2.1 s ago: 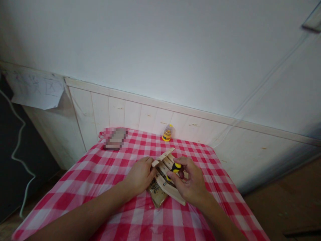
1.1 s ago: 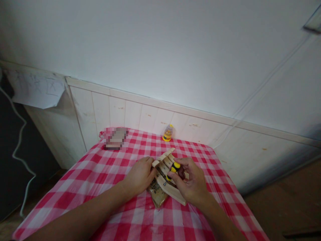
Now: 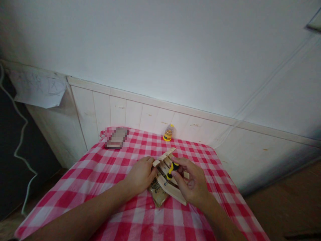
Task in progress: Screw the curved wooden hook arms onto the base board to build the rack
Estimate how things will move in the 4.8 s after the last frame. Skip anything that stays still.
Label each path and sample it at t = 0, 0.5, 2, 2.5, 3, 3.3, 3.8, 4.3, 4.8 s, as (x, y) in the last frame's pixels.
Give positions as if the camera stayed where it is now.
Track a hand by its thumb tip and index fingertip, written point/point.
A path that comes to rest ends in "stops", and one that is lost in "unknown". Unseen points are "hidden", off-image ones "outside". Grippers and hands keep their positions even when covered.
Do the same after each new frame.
yellow and black screwdriver: (173, 171) (174, 171) (201, 154) (198, 165) (195, 175) (195, 173) (165, 148) (155, 141) (156, 141)
wooden rack with curved hook arms: (168, 177) (168, 177) (174, 176) (173, 174) (175, 165) (169, 165) (170, 170) stops
clear plastic bag of screws: (157, 193) (157, 193) (157, 193) (160, 194) (156, 166) (152, 167) stops
left hand: (155, 166)/(155, 170) (155, 166)/(155, 169) (156, 165)/(152, 167) (156, 171)/(152, 171) (158, 149)/(156, 147) (155, 151)/(155, 147) (160, 152)/(162, 154) (160, 147)/(158, 146) (159, 144)/(156, 142)
right hand: (174, 170)/(170, 159) (173, 170)/(171, 160) (198, 144)/(199, 140) unknown

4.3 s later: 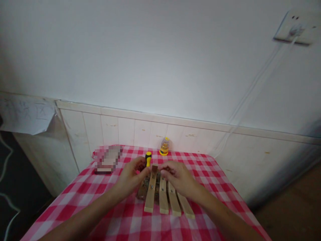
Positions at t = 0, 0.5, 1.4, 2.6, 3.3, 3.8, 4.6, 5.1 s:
yellow and black screwdriver: (148, 161) (149, 160) (154, 165) (156, 168) (156, 169) stops
left hand: (153, 167)/(152, 165) (152, 164)/(149, 161) (156, 163)/(155, 156) (158, 170)/(158, 165) (160, 171)/(160, 165) (157, 167)/(159, 160) (162, 171)/(159, 165) (162, 172)/(161, 165)
right hand: (160, 171)/(156, 172) (162, 182)/(152, 184) (164, 186)/(152, 188) (163, 185)/(152, 187) (163, 185)/(151, 185) (164, 186)/(151, 187) (163, 184)/(153, 188) (162, 183)/(153, 187)

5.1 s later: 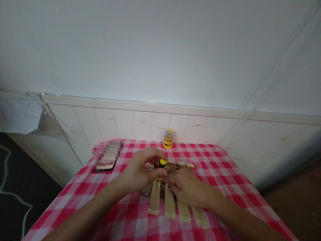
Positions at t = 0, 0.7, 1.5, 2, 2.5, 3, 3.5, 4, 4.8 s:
yellow and black screwdriver: (161, 169) (155, 154) (159, 160) (159, 161) (159, 161) (160, 162) (159, 160) (160, 162) (159, 165)
left hand: (167, 171)/(165, 162) (159, 152)/(153, 142) (162, 159)/(161, 151) (162, 160)/(162, 153) (162, 159)/(163, 152) (161, 160)/(164, 153) (163, 161)/(164, 153) (162, 159)/(166, 153) (164, 169)/(162, 156)

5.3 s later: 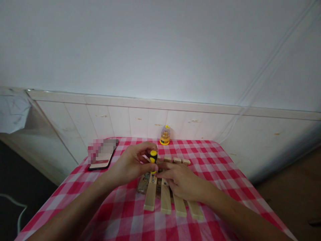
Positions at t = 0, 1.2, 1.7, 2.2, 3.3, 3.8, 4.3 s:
yellow and black screwdriver: (153, 163) (156, 166) (155, 165) (152, 151) (156, 158) stops
wooden rack with curved hook arms: (170, 185) (170, 185) (171, 185) (170, 186) (171, 185) (172, 185) (169, 177)
left hand: (159, 168)/(157, 155) (160, 173)/(159, 163) (157, 171)/(160, 161) (158, 156)/(152, 145) (160, 162)/(156, 156) (159, 163)/(158, 157) (157, 164)/(160, 149)

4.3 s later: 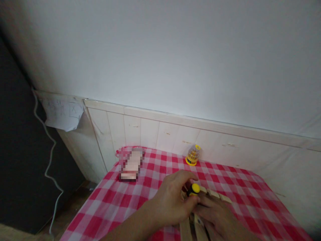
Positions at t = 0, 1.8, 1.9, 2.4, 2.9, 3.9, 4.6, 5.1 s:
yellow and black screwdriver: (195, 191) (200, 195) (200, 193) (191, 187) (187, 196) (186, 195) (183, 186) (190, 174)
wooden rack with curved hook arms: (206, 218) (207, 212) (206, 217) (206, 228) (205, 227) stops
left hand: (193, 198)/(197, 181) (193, 201)/(201, 187) (193, 199)/(199, 184) (192, 191)/(189, 173) (187, 199)/(186, 183) (186, 199)/(187, 183) (187, 192)/(187, 188) (196, 182)/(189, 176)
right hand: (195, 215)/(180, 210) (194, 220)/(182, 220) (195, 216)/(181, 215) (201, 216)/(183, 213) (200, 215)/(186, 215) (198, 215)/(185, 216) (201, 217)/(187, 219) (200, 217)/(184, 214)

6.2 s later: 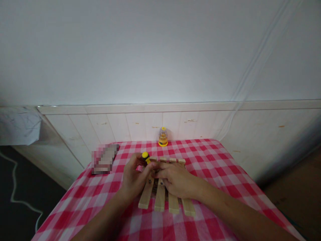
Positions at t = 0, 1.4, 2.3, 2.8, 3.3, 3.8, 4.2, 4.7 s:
left hand: (152, 161)/(147, 157) (148, 165)/(142, 165) (151, 167)/(147, 166) (150, 167)/(150, 164) (147, 162)/(144, 160) (150, 164)/(148, 160) (150, 163)/(151, 164) (147, 164)/(148, 163)

